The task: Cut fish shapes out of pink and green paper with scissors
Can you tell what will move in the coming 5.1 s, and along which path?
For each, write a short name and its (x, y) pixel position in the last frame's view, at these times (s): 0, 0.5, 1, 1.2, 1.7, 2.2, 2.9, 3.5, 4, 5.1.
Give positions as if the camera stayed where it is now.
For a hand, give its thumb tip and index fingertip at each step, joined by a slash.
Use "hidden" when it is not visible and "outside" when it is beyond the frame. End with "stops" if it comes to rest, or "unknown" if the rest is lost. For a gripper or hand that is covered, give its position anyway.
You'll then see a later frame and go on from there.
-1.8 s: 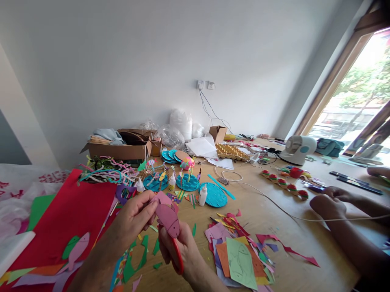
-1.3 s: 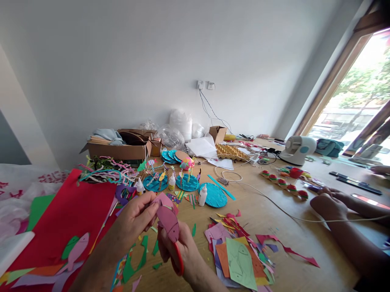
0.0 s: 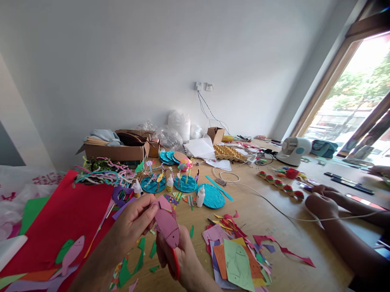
red-handled scissors: (175, 256) (176, 257) (176, 257) (176, 257) (172, 248) (170, 245) (174, 242) stops
pink paper fish: (167, 225) (165, 229) (163, 233) (163, 236) (156, 242) (148, 251) (149, 245) (147, 250) (142, 244) (143, 244)
left hand: (161, 202)/(152, 220) (160, 204)/(152, 222) (158, 206)/(146, 223) (159, 208)/(146, 223) (155, 212)/(145, 228) (151, 219)/(139, 230) (156, 213)/(147, 227) (156, 215)/(145, 228) (157, 212)/(148, 225) (157, 211)/(149, 226)
right hand: (155, 229)/(162, 252) (164, 235)/(164, 255) (155, 232)/(162, 254) (153, 233)/(162, 251) (154, 234)/(165, 253) (155, 241)/(171, 256) (163, 240)/(175, 252) stops

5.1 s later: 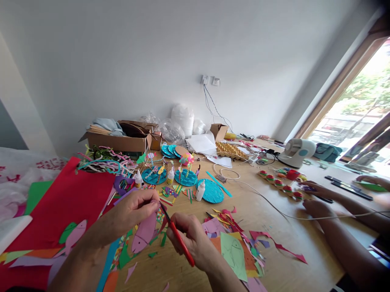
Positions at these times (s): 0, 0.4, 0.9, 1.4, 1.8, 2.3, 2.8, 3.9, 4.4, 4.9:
red-handled scissors: (175, 232) (175, 232) (176, 234) (181, 215) (171, 211) (164, 220) (168, 221) (171, 227) stops
pink paper fish: (145, 231) (145, 231) (140, 232) (148, 195) (141, 182) (131, 191) (132, 192) (134, 190) stops
curved pink paper offcut: hidden hidden hidden (162, 220) (156, 219) (149, 218) (154, 219) (156, 224) stops
left hand: (160, 201)/(151, 214) (160, 203)/(150, 214) (159, 204)/(149, 215) (147, 178)/(151, 181) (160, 185)/(159, 188) (156, 186)/(155, 193) (158, 187)/(158, 194) (158, 192)/(159, 199) stops
right hand: (163, 229)/(177, 241) (162, 227)/(176, 241) (164, 231)/(180, 241) (169, 207)/(175, 226) (161, 198)/(161, 215) (155, 210)/(157, 228) (157, 211)/(159, 229) (156, 221)/(167, 236) stops

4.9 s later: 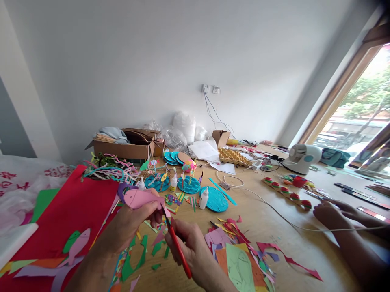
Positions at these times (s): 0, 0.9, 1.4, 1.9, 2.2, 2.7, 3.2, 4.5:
pink paper fish: (141, 199) (138, 210) (144, 227) (152, 230) (154, 231) (158, 231) (159, 232) (153, 235)
curved pink paper offcut: (160, 234) (160, 252) (161, 251) (160, 243) hidden hidden hidden (164, 248)
left hand: (161, 201)/(164, 210) (154, 210)/(157, 212) (164, 207)/(162, 213) (167, 204)/(163, 212) (168, 204)/(163, 213) (170, 204)/(165, 213) (171, 205)/(166, 216) (164, 207)/(158, 220)
right hand: (160, 231)/(173, 248) (163, 239)/(178, 245) (167, 235)/(177, 246) (165, 234)/(174, 245) (163, 228)/(171, 245) (168, 226)/(169, 242) (164, 225)/(172, 245) (170, 230)/(175, 253)

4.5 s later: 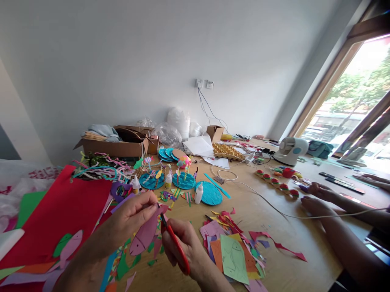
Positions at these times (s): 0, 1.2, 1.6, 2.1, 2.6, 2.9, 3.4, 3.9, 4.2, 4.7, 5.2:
red-handled scissors: (172, 238) (176, 244) (178, 245) (178, 246) (177, 245) (177, 243) (179, 244) (178, 244) (178, 243) (180, 206) (166, 201)
pink paper fish: (146, 233) (137, 245) (136, 247) (135, 248) (135, 248) (135, 247) (135, 248) (135, 247) (135, 247) (152, 238) (151, 229)
curved pink paper offcut: (158, 245) (168, 253) (170, 257) (167, 286) stops
left hand: (157, 204)/(151, 217) (157, 221)/(148, 225) (157, 221)/(150, 225) (157, 222)/(149, 228) (156, 224)/(149, 228) (157, 222)/(149, 227) (156, 223)/(150, 228) (157, 223)/(149, 228) (157, 223)/(150, 228) (164, 213)/(158, 223) (161, 208)/(158, 216)
right hand: (162, 227)/(169, 249) (166, 247)/(178, 257) (167, 247)/(179, 255) (166, 245)/(184, 252) (166, 244)/(184, 249) (165, 242)/(182, 251) (165, 245)/(182, 250) (165, 245)/(185, 248) (165, 246)/(181, 252) (159, 218)/(169, 209) (160, 206)/(166, 203)

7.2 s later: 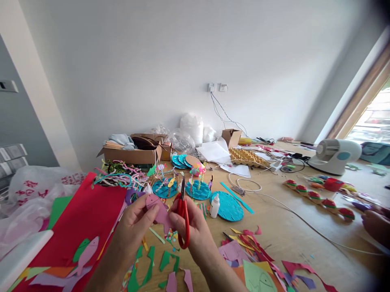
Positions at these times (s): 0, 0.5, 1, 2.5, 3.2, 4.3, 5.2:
red-handled scissors: (183, 213) (185, 213) (186, 211) (218, 229) (205, 238) (253, 249) (250, 253)
pink paper fish: (159, 211) (163, 216) (165, 217) (92, 251) (84, 253) stops
green paper with fish drawing: (260, 278) (260, 278) (260, 278) (260, 278) (260, 278) (260, 278) outside
left hand: (163, 204)/(160, 214) (166, 210)/(163, 221) unknown
right hand: (167, 215)/(174, 214) (163, 221)/(175, 212) (168, 215)/(177, 210) (204, 230)/(209, 232) (196, 237)/(200, 241) (268, 276)/(255, 254) (266, 274)/(252, 257)

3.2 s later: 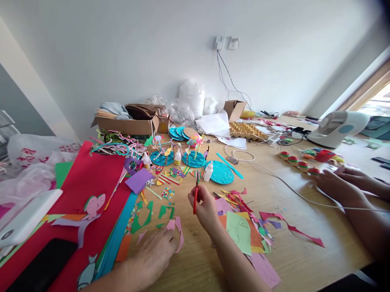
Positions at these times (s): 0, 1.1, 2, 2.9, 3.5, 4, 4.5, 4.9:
red-handled scissors: (196, 195) (238, 204) (234, 207) (237, 207) (245, 202) (250, 200) (216, 183) (190, 173)
green paper with fish drawing: (239, 232) (239, 232) (245, 234) (243, 236) (244, 224) (230, 213) (199, 192) (164, 185)
orange paper with fish drawing: (223, 221) (223, 221) (223, 221) (226, 221) (239, 227) (238, 233) stops
left hand: (164, 249)/(177, 247) (161, 222)/(160, 230) (162, 231)/(164, 239) (161, 233)/(163, 241) (207, 226)/(210, 217) (214, 209)/(214, 209) (181, 181)/(183, 179) (166, 184)/(164, 185)
right hand: (189, 194)/(192, 197) (246, 221)/(238, 207) (245, 219)/(236, 209) (241, 216)/(238, 216) (238, 209)/(243, 209) (242, 204)/(250, 208) (203, 193)/(213, 188) (181, 178)/(189, 174)

